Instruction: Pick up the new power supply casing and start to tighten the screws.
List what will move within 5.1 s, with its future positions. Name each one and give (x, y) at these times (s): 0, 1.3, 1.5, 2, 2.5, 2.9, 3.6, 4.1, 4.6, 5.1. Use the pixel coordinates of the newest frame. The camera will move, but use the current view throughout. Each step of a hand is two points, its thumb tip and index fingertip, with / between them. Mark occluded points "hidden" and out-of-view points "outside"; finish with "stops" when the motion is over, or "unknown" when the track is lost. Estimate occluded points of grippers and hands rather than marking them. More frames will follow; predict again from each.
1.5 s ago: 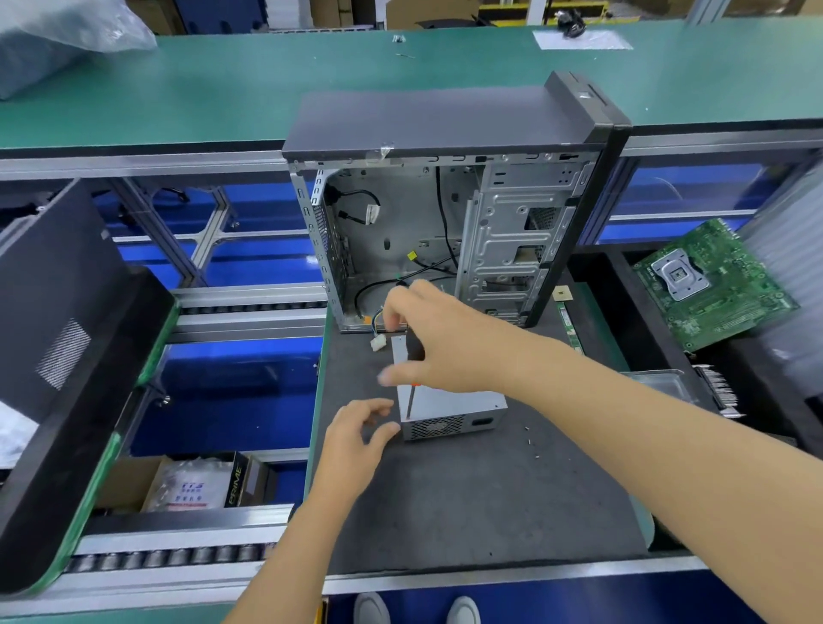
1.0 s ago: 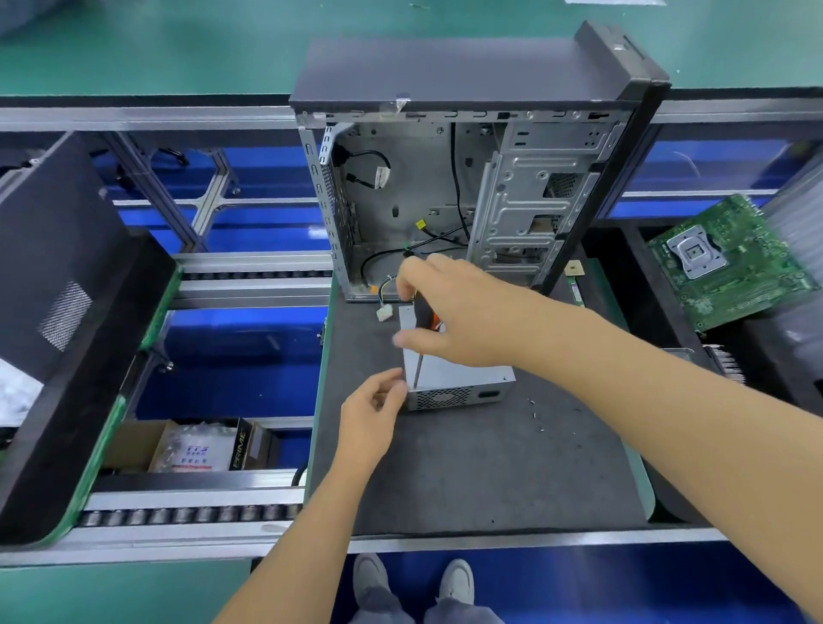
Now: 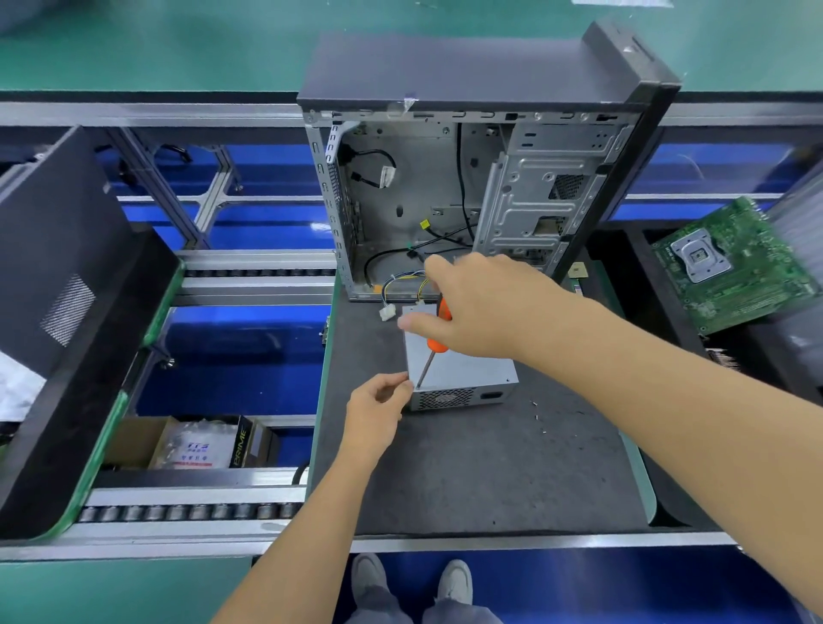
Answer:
orange and black screwdriver: (438, 341) (440, 334) (438, 334) (463, 314) (532, 302) (584, 327) (574, 312) (518, 344) (518, 345) (507, 353)
power supply base with circuit board and wires: (459, 395) (459, 395) (459, 395) (459, 395) (459, 395) (459, 395) (459, 395) (460, 395) (459, 396) (449, 416)
left hand: (406, 379)/(410, 372) (417, 392)/(417, 382) (420, 390)/(420, 383) (418, 376)/(421, 379) (498, 416)/(505, 410) (533, 408)/(535, 406) (493, 400)/(489, 415) (429, 381)/(416, 352) (432, 391)/(416, 353) (408, 352)/(405, 371)
right hand: (410, 314)/(445, 291) (427, 309)/(429, 297) (437, 311)/(426, 304) (466, 291)/(462, 279) (563, 264)/(571, 271) (619, 300)/(624, 306) (587, 340)/(591, 324) (530, 357)/(518, 376) (525, 360)/(512, 378) (492, 369)/(499, 394)

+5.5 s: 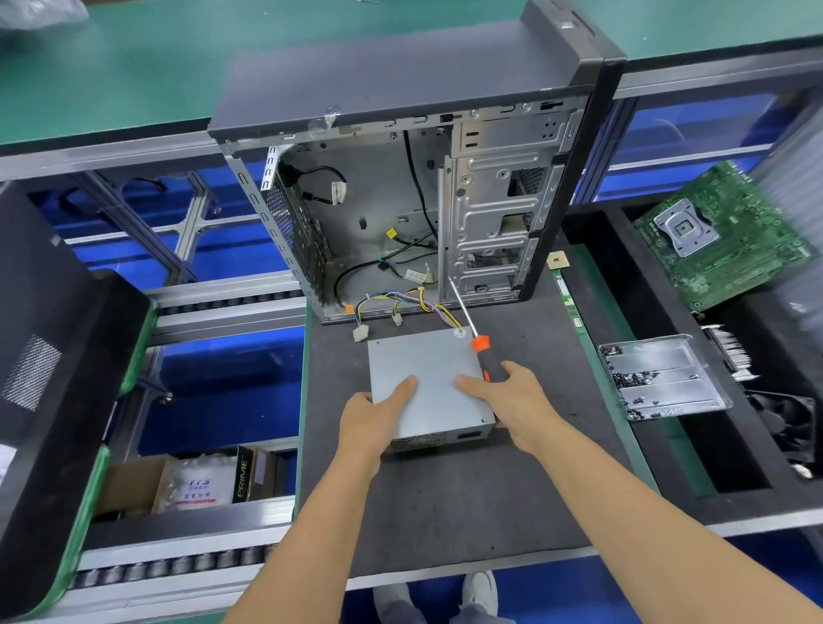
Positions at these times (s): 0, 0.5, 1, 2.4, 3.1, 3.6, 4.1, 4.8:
orange and black screwdriver: (481, 344) (472, 339) (516, 351) (534, 370) stops
left hand: (413, 377)/(396, 397) (404, 374)/(384, 391) (400, 376)/(384, 394) (404, 362)/(382, 381) (401, 357)/(380, 378) (381, 363)/(394, 382) (406, 405)/(378, 357) (441, 436)/(434, 333)
right hand: (452, 382)/(471, 379) (454, 374)/(484, 380) (521, 364)/(532, 381) (444, 356)/(460, 385) (453, 347)/(472, 371) (407, 423)/(420, 309) (434, 439)/(390, 337) (556, 395)/(568, 377)

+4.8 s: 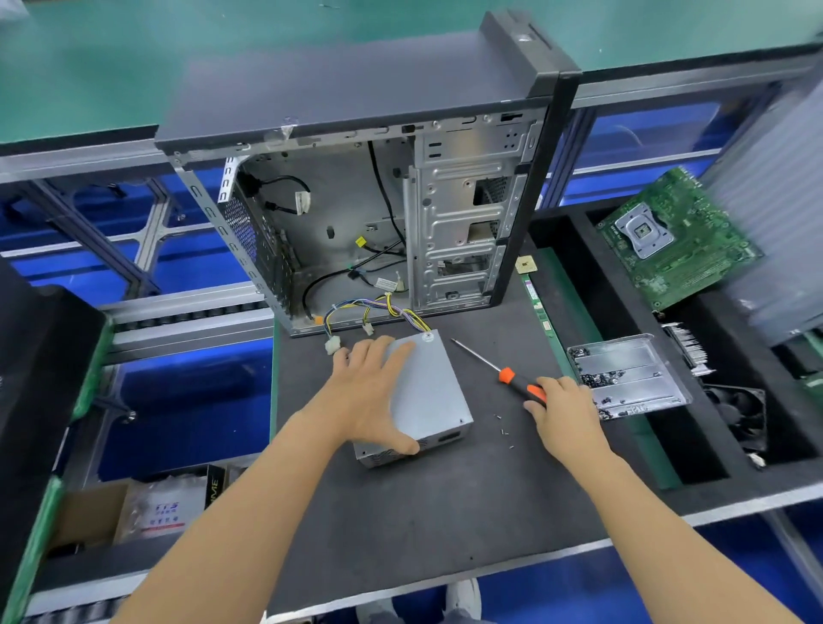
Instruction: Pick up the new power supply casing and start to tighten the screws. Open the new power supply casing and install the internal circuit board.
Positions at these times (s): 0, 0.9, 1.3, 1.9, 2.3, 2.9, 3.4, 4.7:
gray U-shaped power supply cover: (411, 392) (402, 397) (395, 399) (399, 399) (399, 402) (399, 398) (399, 398) (384, 369)
power supply base with circuit board and wires: (420, 444) (419, 451) (415, 451) (415, 452) (411, 456) (409, 455) (408, 455) (401, 441)
left hand: (416, 449)/(407, 343) (422, 409)/(372, 333) (377, 393)/(369, 414) (390, 386)/(356, 407) (392, 387)/(370, 406) (390, 380)/(355, 399) (383, 382)/(362, 403) (316, 298)/(325, 336)
right hand: (529, 400)/(540, 381) (437, 356)/(434, 371) (408, 358)/(434, 379) (407, 364)/(442, 375) (401, 369)/(435, 386) (403, 364)/(432, 383) (404, 361)/(428, 383) (406, 277)/(426, 312)

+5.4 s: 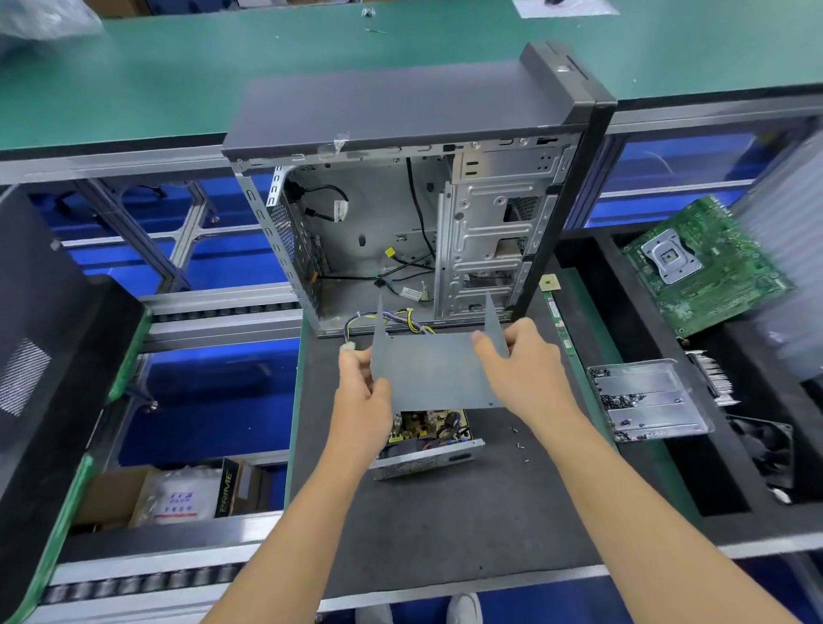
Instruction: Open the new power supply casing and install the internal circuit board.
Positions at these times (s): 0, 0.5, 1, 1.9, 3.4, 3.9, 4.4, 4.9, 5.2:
orange and black screwdriver: (526, 389) (526, 389) (526, 389) (526, 389) (526, 389) (480, 426) (489, 427) (502, 420) (513, 411)
gray U-shaped power supply cover: (436, 367) (529, 365) (583, 346) (582, 337) (521, 359) stops
power supply base with circuit board and wires: (424, 435) (426, 405) (421, 400) (419, 399) (419, 402) (419, 404) (417, 404) (398, 415) (397, 416)
left hand: (378, 382)/(380, 360) (473, 391)/(456, 354) (471, 427)/(472, 426) (467, 444)/(468, 442) (464, 446)/(464, 441) (450, 463)/(449, 430) (446, 450)/(435, 427) (439, 453)/(418, 450) (440, 456)/(423, 433)
right hand: (477, 330)/(499, 348) (600, 361)/(584, 370) (652, 343)/(626, 340) (655, 340)/(633, 321) (554, 355)/(574, 348) (485, 445)/(494, 434) (497, 451)/(494, 443) (524, 444)/(515, 428) (529, 419)/(540, 402)

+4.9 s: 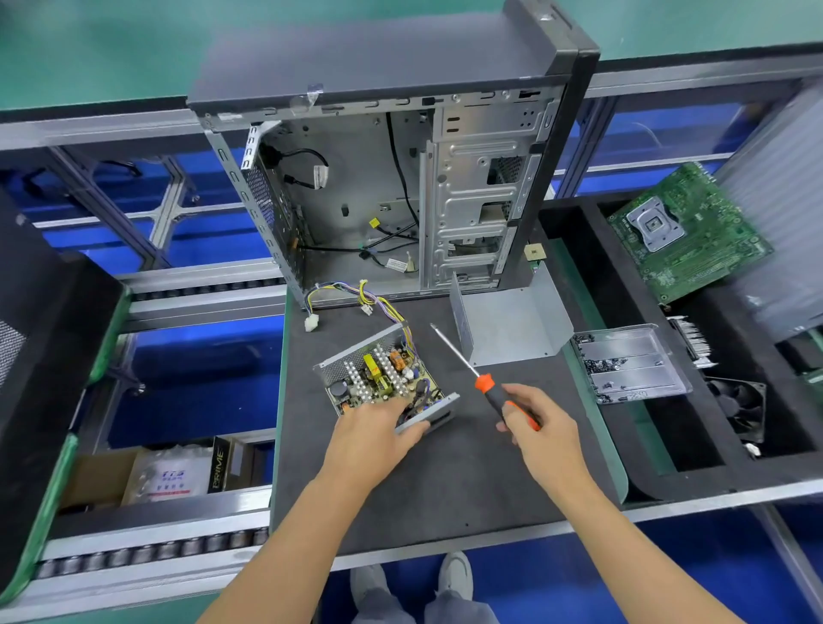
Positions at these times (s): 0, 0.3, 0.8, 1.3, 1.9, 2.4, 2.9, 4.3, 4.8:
orange and black screwdriver: (486, 385) (497, 373) (528, 345) (543, 317) (483, 297) (430, 286) (394, 278) (357, 271) (355, 268)
power supply base with circuit board and wires: (383, 382) (383, 383) (382, 384) (421, 392) (404, 384) (402, 382) (399, 378) (396, 379) (387, 378)
left hand: (425, 418)/(404, 417) (426, 421)/(409, 400) (414, 406)/(407, 385) (417, 366)/(423, 367) (384, 361)/(398, 344) (378, 355)/(390, 338) (377, 355)/(390, 339) (372, 337)/(370, 312) (378, 264)/(373, 237)
right hand: (508, 408)/(499, 392) (512, 382)/(523, 364) (580, 315)/(570, 329) (603, 276)/(592, 288) (525, 253)/(529, 253) (453, 243)/(464, 237) (377, 249)/(414, 224) (299, 227)/(362, 208) (357, 254)/(337, 234)

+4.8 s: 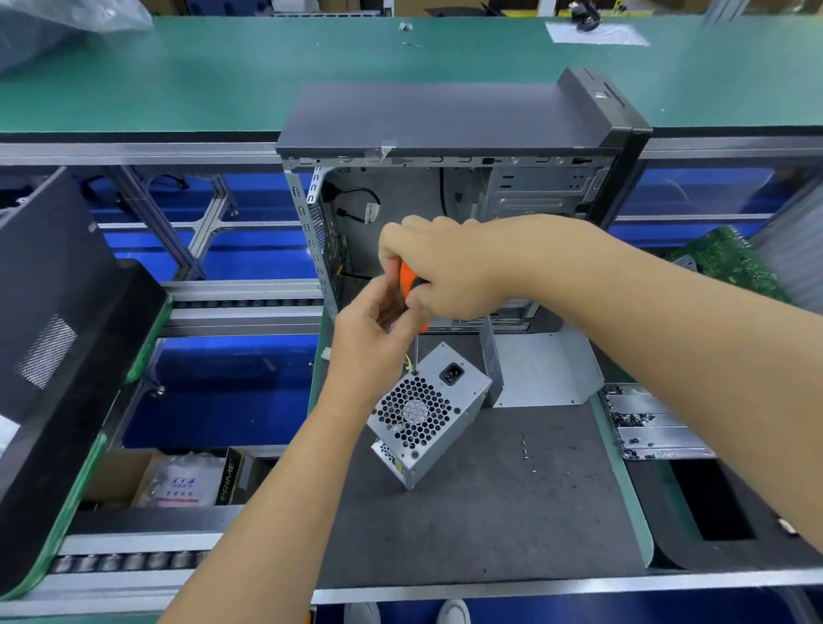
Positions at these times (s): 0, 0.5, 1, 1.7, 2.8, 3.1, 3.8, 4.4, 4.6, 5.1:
left hand: (430, 305)/(428, 279) (443, 299)/(398, 283) (432, 315)/(417, 299) (428, 374)/(400, 353) (432, 395)/(431, 396) stops
right hand: (414, 294)/(399, 275) (357, 276)/(415, 258) (415, 293)/(396, 280) (394, 282)/(401, 251) (415, 286)/(390, 290) (364, 272)/(419, 245) (401, 295)/(393, 314) (402, 257)/(417, 234) (409, 291)/(393, 273) (402, 245)/(442, 251)

